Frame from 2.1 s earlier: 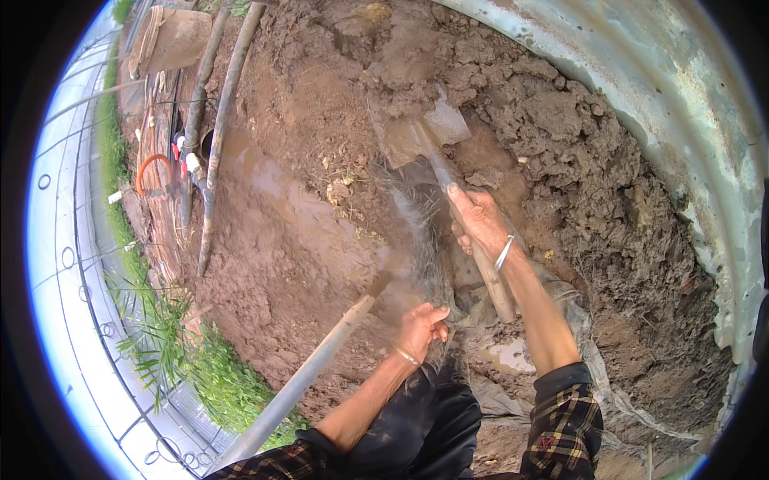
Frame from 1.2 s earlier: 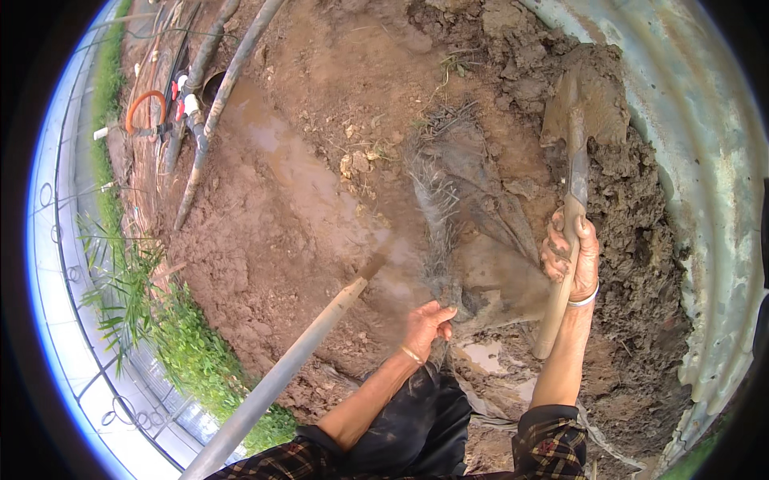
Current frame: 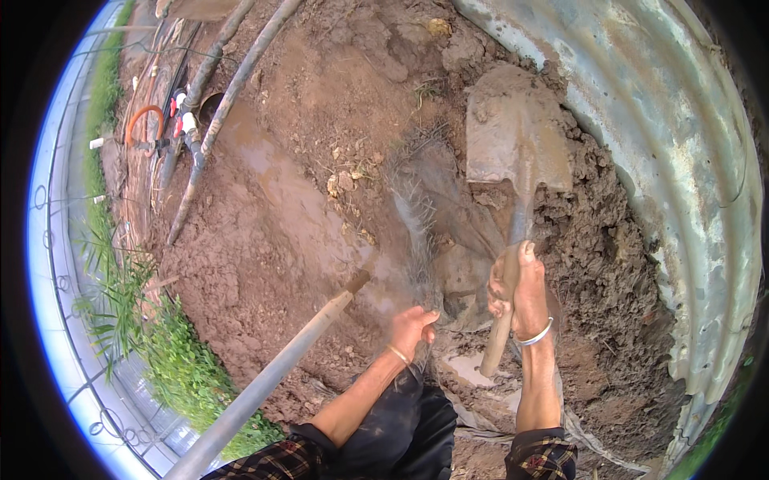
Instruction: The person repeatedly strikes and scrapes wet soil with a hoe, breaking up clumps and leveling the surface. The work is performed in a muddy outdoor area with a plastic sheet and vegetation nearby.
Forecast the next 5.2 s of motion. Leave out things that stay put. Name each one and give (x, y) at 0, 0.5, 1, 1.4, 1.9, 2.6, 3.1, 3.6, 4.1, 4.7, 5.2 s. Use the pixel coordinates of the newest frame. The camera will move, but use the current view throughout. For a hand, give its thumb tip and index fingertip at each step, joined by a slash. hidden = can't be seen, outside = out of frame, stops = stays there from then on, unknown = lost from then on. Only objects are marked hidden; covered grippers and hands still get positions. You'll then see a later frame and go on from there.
short wooden-handled shovel: (521, 216) (488, 123) (542, 214) (525, 251) (609, 349) (364, 242) (402, 167) (535, 150) (353, 171) (554, 127) (436, 230)
muddy gray woven plastic sheet: (469, 282) (445, 271) (485, 284) (482, 281) (535, 274) (554, 269) (541, 285) (550, 277) (574, 229) (556, 272) (533, 307)
left hand: (437, 313)/(428, 319) (439, 312)/(431, 321) (437, 314)/(427, 322) (445, 314)/(438, 321) (524, 251)/(508, 216) (518, 400)/(520, 387) (530, 391)/(528, 377) (525, 382)/(526, 367) (530, 384)/(529, 371) (533, 380)/(534, 365) (518, 393)/(520, 380)
right hand: (531, 236)/(501, 266) (514, 131)/(481, 157) (554, 230)/(529, 263) (528, 276)/(537, 286) (596, 370)/(577, 378) (367, 250)/(386, 242) (412, 180)/(437, 172) (511, 177)/(524, 187) (357, 181)/(381, 175) (539, 164)/(551, 172) (440, 241)/(466, 233)

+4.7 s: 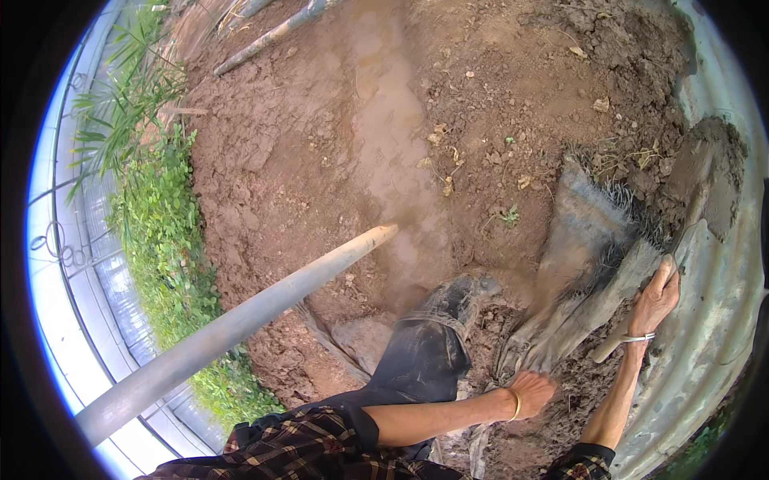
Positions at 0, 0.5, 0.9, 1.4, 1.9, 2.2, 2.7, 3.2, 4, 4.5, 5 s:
short wooden-handled shovel: (685, 240) (542, 233) (672, 272) (498, 409) (439, 407) (416, 371) (439, 357) (434, 381) (455, 345) (460, 345) (610, 277)
muddy gray woven plastic sheet: (571, 318) (535, 334) (548, 331) (531, 328) stops
left hand: (537, 400)/(543, 388) (516, 405)/(523, 395) (512, 404)/(519, 394) (462, 410)/(458, 402) (445, 382)/(443, 372) (444, 369)/(441, 358) (444, 369)/(434, 362) (410, 403)/(396, 402) (429, 363)/(411, 366) (425, 368)/(407, 369) (485, 323)/(466, 320)
right hand: (664, 255)/(658, 261) (543, 245)/(560, 251) (656, 281)/(642, 290) (484, 425)/(476, 428) (431, 411)/(420, 412) (418, 369)/(409, 367) (445, 359)/(432, 355) (434, 361)/(424, 357) (460, 320)/(454, 318) (465, 319)/(457, 317) (597, 238)/(582, 254)

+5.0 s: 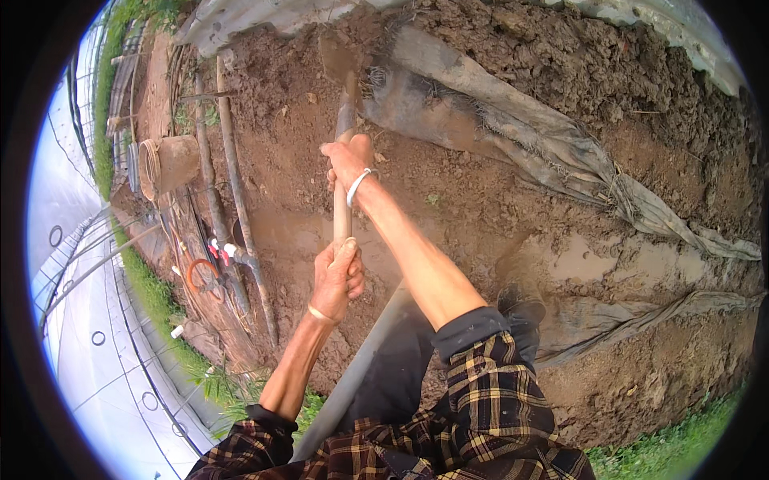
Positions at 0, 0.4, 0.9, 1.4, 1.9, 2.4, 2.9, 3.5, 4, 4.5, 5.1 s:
short wooden-handled shovel: (346, 126) (466, 253) (448, 282) (493, 274) (443, 264) (464, 270) (478, 266) (511, 259) (514, 277) (534, 258) (564, 286)
left hand: (351, 241)/(358, 253) (418, 345)/(406, 342) (412, 335)/(404, 324) (455, 326)/(446, 313) (419, 325)/(409, 311) (419, 331)/(419, 313) (452, 320)/(449, 306) (492, 310)/(484, 302) (481, 339)/(482, 316) (503, 322)/(500, 305) (507, 346)/(510, 318)
right hand: (322, 144)/(333, 154) (438, 258)/(441, 265) (440, 268)/(435, 271) (487, 261)/(481, 268) (434, 253)/(432, 265) (462, 262)/(456, 276) (472, 255)/(468, 262) (504, 248)/(501, 258) (502, 273)/(501, 281) (528, 258)/(525, 268) (553, 284)/(552, 292)

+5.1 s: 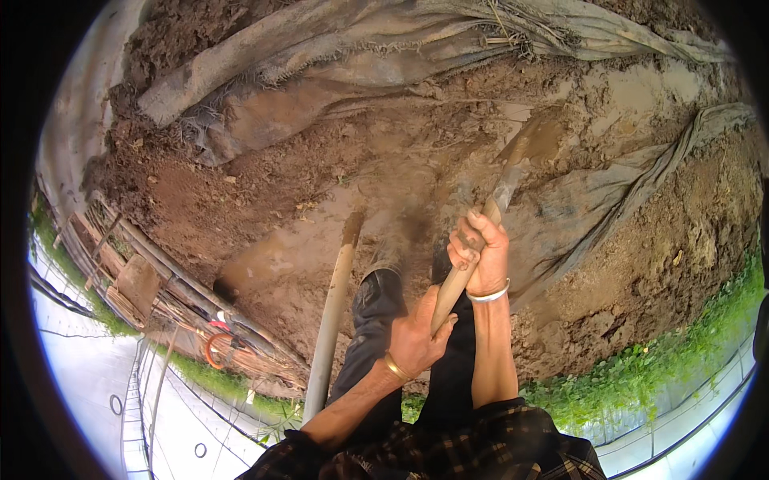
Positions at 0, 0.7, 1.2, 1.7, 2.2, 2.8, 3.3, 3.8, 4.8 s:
short wooden-handled shovel: (499, 202) (549, 203) outside outside (495, 230) (364, 245) (395, 212) (365, 230) (354, 235)
left hand: (453, 319)/(437, 286) (385, 237)/(386, 223) (389, 292)/(390, 280) (392, 272)/(392, 261) (422, 281)/(420, 281) (362, 342)/(342, 334) (402, 291)/(384, 288) (372, 323)/(352, 319) (355, 332)/(338, 326)
right hand: (475, 210)/(478, 224) (516, 244)/(527, 245) outside/(455, 7) outside (480, 221)/(483, 238) (350, 237)/(350, 246) (383, 196)/(387, 206) (355, 220)/(356, 234) (336, 233)/(342, 242)

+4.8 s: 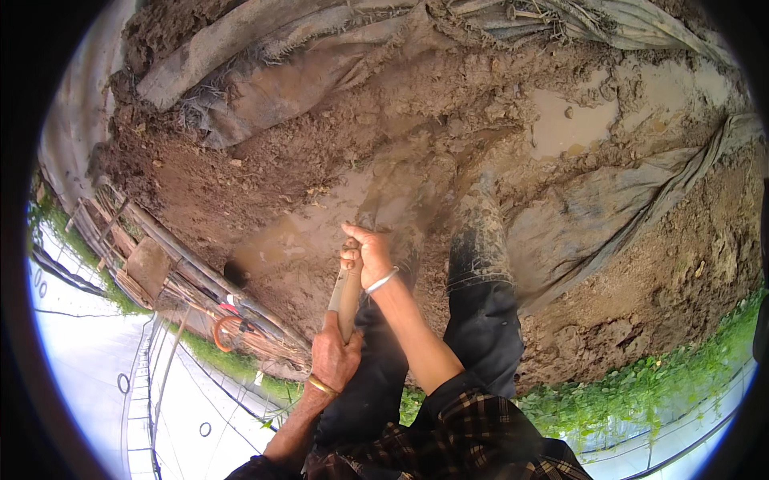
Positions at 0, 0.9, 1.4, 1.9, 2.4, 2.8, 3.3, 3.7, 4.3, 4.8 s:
short wooden-handled shovel: (364, 226) (360, 220) (383, 215) (363, 209) (392, 208) (393, 201) (409, 180) (473, 141) (502, 147) (636, 169)
left hand: (360, 330)/(341, 323) (347, 327)/(333, 319) (376, 305)/(363, 298) (357, 300)/(344, 293) (374, 289)/(367, 281) (362, 292)/(361, 286) (372, 252)/(368, 252) (428, 207)/(422, 208) (469, 226)/(462, 224) (556, 255)/(549, 242)
right hand: (345, 222)/(351, 232) (336, 224)/(343, 234) (368, 208)/(369, 215) (345, 201)/(353, 210) (379, 190)/(383, 197) (381, 189)/(384, 200) (397, 168)/(397, 173) (460, 131)/(456, 133) (485, 138)/(487, 144) (617, 155)/(614, 161)

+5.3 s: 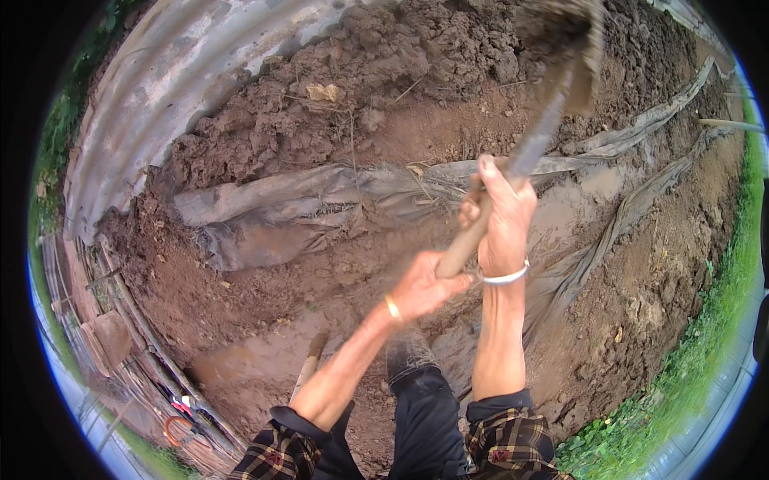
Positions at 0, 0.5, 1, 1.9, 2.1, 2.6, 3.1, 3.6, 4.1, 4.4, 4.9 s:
short wooden-handled shovel: (525, 156) (491, 104) (460, 209) (444, 320) (451, 307) (454, 286) (459, 261) (466, 247) (499, 256) (557, 210) (524, 64)
left hand: (473, 281)/(470, 279) (461, 236)/(450, 240) (449, 331)/(442, 336) (412, 347)/(399, 346) (416, 336)/(405, 334) (415, 328)/(405, 323) (421, 304)/(410, 300) (426, 289)/(417, 282) (449, 305)/(440, 296) (491, 286)/(474, 274) (493, 163)/(476, 168)
right hand: (484, 160)/(488, 167) (448, 110)/(460, 122) (426, 232)/(440, 243) (431, 308)/(431, 313) (438, 296)/(437, 302) (440, 281)/(440, 284) (446, 254)/(449, 261) (458, 242)/(458, 248) (492, 249)/(491, 260) (540, 202)/(542, 212) (487, 68)/(499, 78)

